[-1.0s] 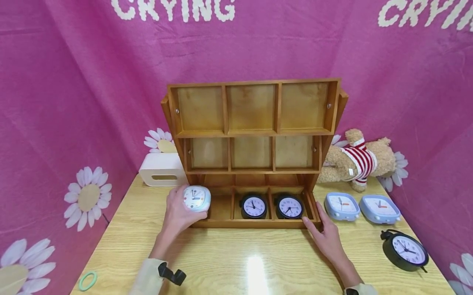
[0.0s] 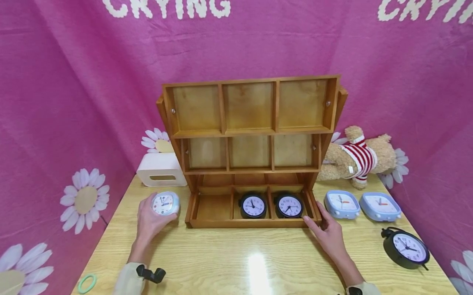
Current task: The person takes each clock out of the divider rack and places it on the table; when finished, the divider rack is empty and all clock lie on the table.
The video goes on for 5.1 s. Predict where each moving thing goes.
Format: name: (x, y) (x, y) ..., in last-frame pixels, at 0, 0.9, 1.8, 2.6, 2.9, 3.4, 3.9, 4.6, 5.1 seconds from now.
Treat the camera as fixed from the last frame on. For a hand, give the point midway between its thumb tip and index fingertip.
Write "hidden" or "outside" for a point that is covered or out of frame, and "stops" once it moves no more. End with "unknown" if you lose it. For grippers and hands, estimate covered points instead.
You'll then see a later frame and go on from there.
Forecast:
left hand: (172, 202) (174, 200) (172, 200) (187, 194) (200, 197) (229, 200) (248, 198) (257, 201) (259, 211)

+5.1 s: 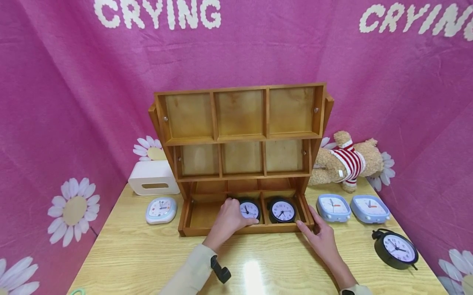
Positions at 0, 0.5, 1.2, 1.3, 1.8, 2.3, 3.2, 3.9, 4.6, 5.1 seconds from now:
round black alarm clock: (248, 211) (248, 211) (241, 205) (239, 204) (225, 204) (204, 210) (150, 204) (126, 207) (129, 213) (129, 211)
left hand: (253, 217) (252, 213) (244, 205) (243, 204) (230, 204) (209, 208) (158, 202) (133, 206) (135, 211) (135, 211)

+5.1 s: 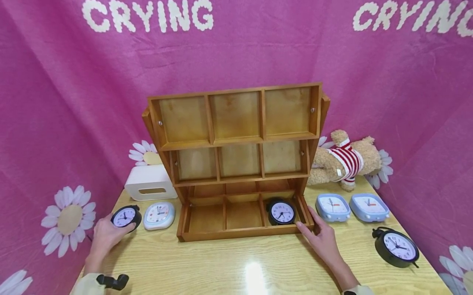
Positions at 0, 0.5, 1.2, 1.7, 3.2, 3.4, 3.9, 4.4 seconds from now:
left hand: (132, 217) (133, 218) (161, 216) (207, 208) (283, 206) (284, 210) (288, 214) (288, 213)

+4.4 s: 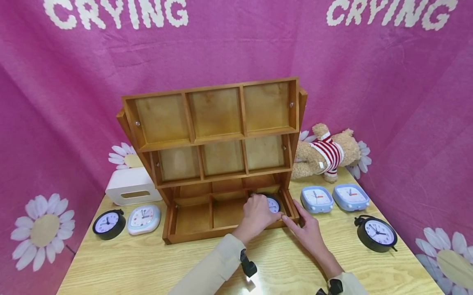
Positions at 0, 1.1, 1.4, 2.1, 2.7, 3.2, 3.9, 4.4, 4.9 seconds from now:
round black alarm clock: (270, 206) (270, 201) (270, 200) (258, 204) (237, 212) (209, 217) (168, 230) (146, 236) (106, 245)
left hand: (274, 208) (273, 201) (273, 199) (263, 202) (242, 210) (214, 213) (175, 227) (153, 232) (116, 241)

